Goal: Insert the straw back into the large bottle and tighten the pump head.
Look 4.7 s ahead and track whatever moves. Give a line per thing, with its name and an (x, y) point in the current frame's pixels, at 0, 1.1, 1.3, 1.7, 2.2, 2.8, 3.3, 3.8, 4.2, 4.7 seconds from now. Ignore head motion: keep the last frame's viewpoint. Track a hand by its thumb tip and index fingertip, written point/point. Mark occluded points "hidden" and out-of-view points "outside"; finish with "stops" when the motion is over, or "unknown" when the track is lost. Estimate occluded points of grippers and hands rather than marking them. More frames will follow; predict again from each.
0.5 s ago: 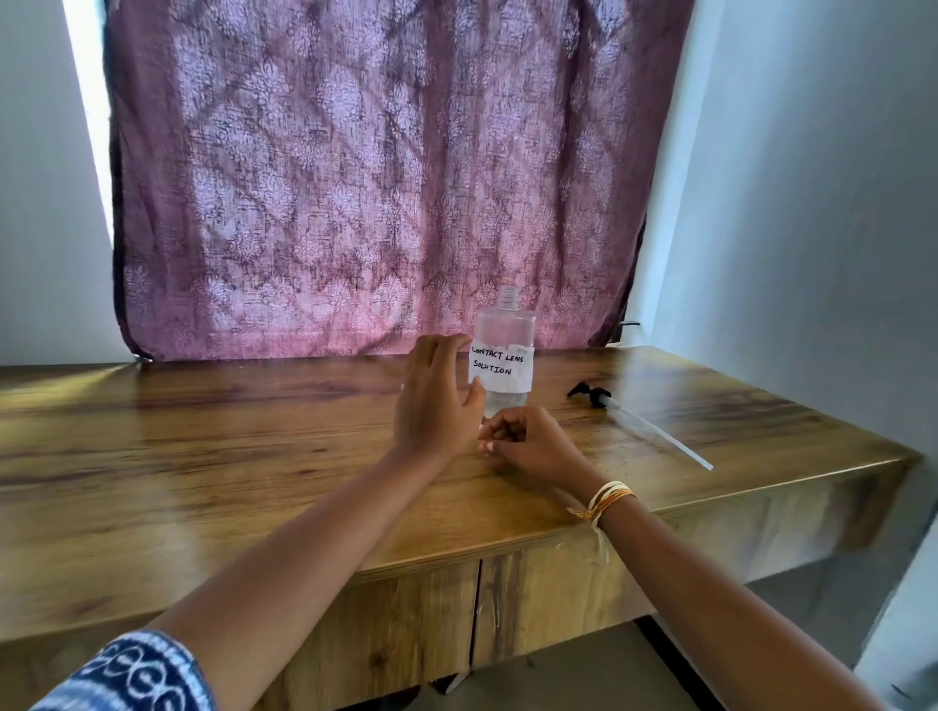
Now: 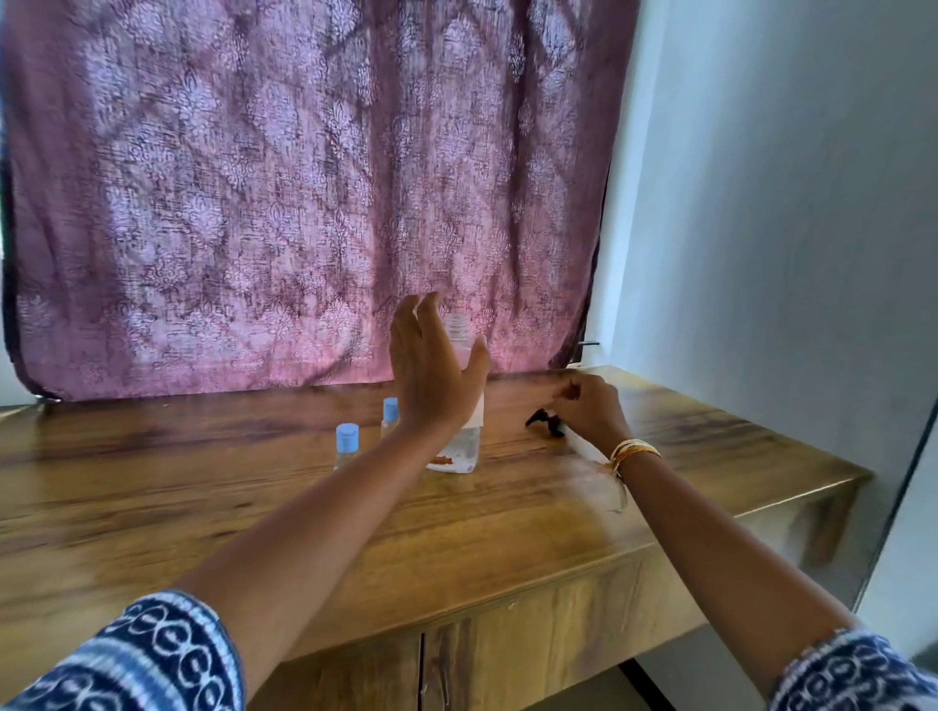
black pump head with straw: (555, 425) (521, 280) (506, 191) (484, 143) (482, 142) (455, 218) (451, 306) (454, 311) stops
left hand: (478, 339)/(438, 300) (488, 342)/(459, 342) (480, 349)/(459, 342) (482, 349)/(456, 339) (482, 350)/(456, 340) (491, 348)/(457, 341) (478, 350)/(464, 351) (477, 353)/(456, 339) (480, 346)/(451, 331) (481, 350)/(449, 330)
right hand: (560, 403)/(559, 405) (505, 264)/(518, 272) (490, 172)/(495, 184) (478, 133)/(480, 134) (477, 131)/(485, 129) (445, 214)/(452, 212) (438, 316)/(447, 298) (429, 321)/(459, 303) (456, 316)/(452, 299) (463, 320)/(459, 298)

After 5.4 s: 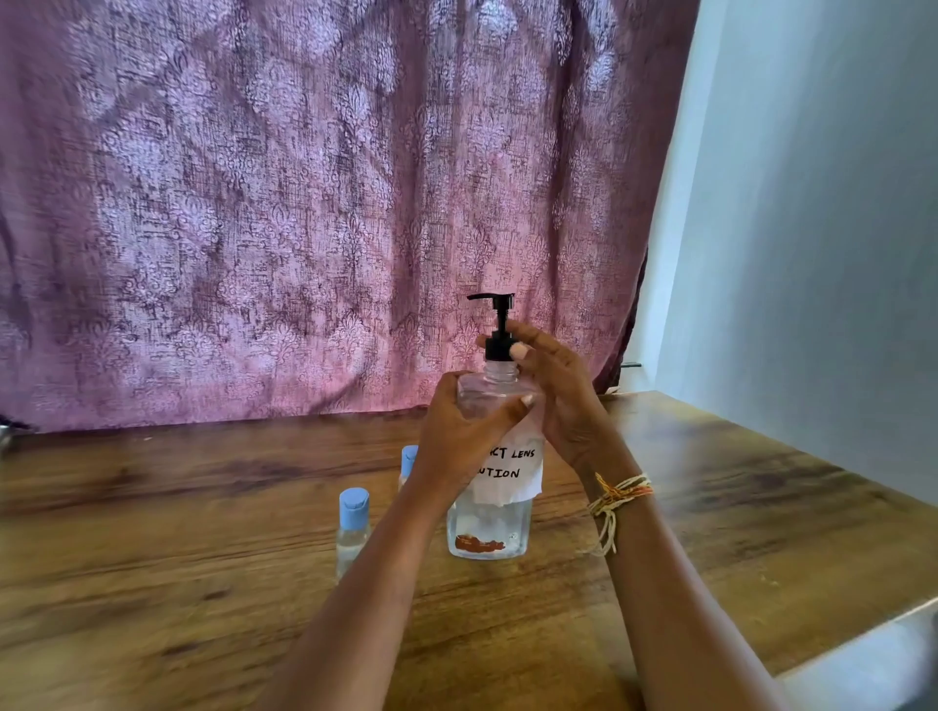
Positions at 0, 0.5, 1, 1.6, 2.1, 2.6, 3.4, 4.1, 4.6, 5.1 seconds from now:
left hand: (528, 400)/(496, 383) (513, 396)/(494, 386) (521, 394)/(496, 382) (515, 400)/(496, 388) (520, 397)/(497, 386) (520, 398)/(498, 386) (515, 397)/(499, 385) (516, 397)/(499, 380) (514, 392)/(498, 383) (514, 474)/(492, 436)
right hand: (503, 353)/(499, 328) (498, 359)/(501, 324) (494, 358)/(493, 328) (492, 372)/(497, 329) (507, 352)/(493, 340) (523, 351)/(490, 341) (505, 354)/(493, 344) (513, 361)/(497, 347) (511, 377)/(490, 356) (501, 527)/(509, 458)

